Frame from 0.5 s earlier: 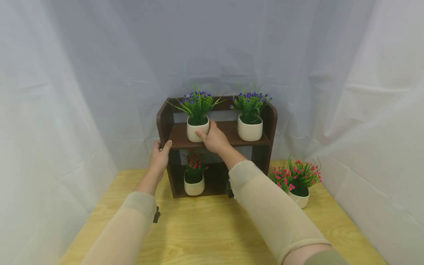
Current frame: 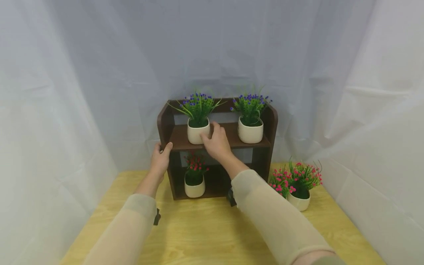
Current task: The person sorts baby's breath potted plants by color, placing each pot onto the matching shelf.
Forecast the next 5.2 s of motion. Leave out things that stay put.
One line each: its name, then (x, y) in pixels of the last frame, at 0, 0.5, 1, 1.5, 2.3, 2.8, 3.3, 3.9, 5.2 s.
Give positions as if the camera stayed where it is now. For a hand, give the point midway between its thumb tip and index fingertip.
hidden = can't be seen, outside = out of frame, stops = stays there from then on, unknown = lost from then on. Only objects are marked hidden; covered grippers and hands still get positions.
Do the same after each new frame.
pink-flowered plant in white pot: (280, 185) (280, 185) (280, 185) (280, 185) (280, 185) (280, 185) (280, 185) (281, 199) (278, 198)
right hand: (203, 127) (214, 132) (223, 142) (233, 163) (260, 177) (277, 180) (277, 191) (272, 197) (267, 197)

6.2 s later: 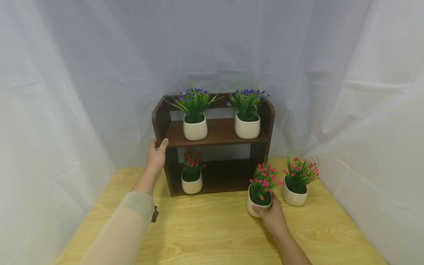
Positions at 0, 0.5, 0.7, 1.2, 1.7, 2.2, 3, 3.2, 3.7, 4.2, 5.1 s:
pink-flowered plant in white pot: (261, 192) (251, 191) (246, 192) (238, 189) (229, 185) (227, 182) (225, 177) (224, 175) (223, 173) (221, 171) (221, 169)
right hand: (255, 195) (245, 194) (240, 194) (230, 192) (223, 188) (220, 186) (220, 180) (220, 178) (219, 176) (218, 174) (216, 172)

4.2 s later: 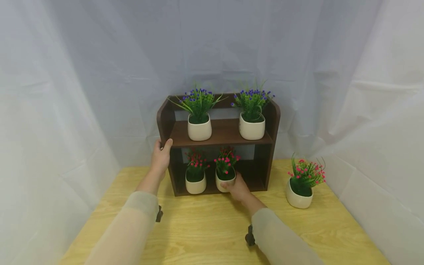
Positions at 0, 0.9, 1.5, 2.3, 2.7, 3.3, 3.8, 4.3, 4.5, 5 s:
right hand: (222, 175) (220, 172) (220, 172) (252, 163) (287, 164) (305, 177) (302, 182) (292, 186) stops

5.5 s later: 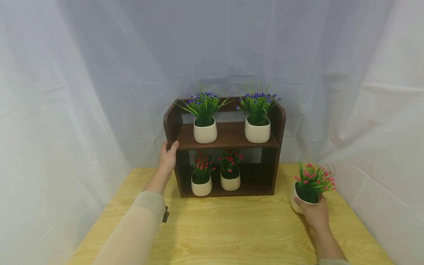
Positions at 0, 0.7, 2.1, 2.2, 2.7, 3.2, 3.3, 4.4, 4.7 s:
pink-flowered plant in white pot: (309, 189) (303, 188) (265, 187) (263, 187) (258, 185) (256, 181) (257, 180) (253, 173) (252, 172)
right hand: (297, 191) (292, 190) (257, 190) (255, 190) (251, 187) (250, 183) (250, 182) (247, 176) (247, 174)

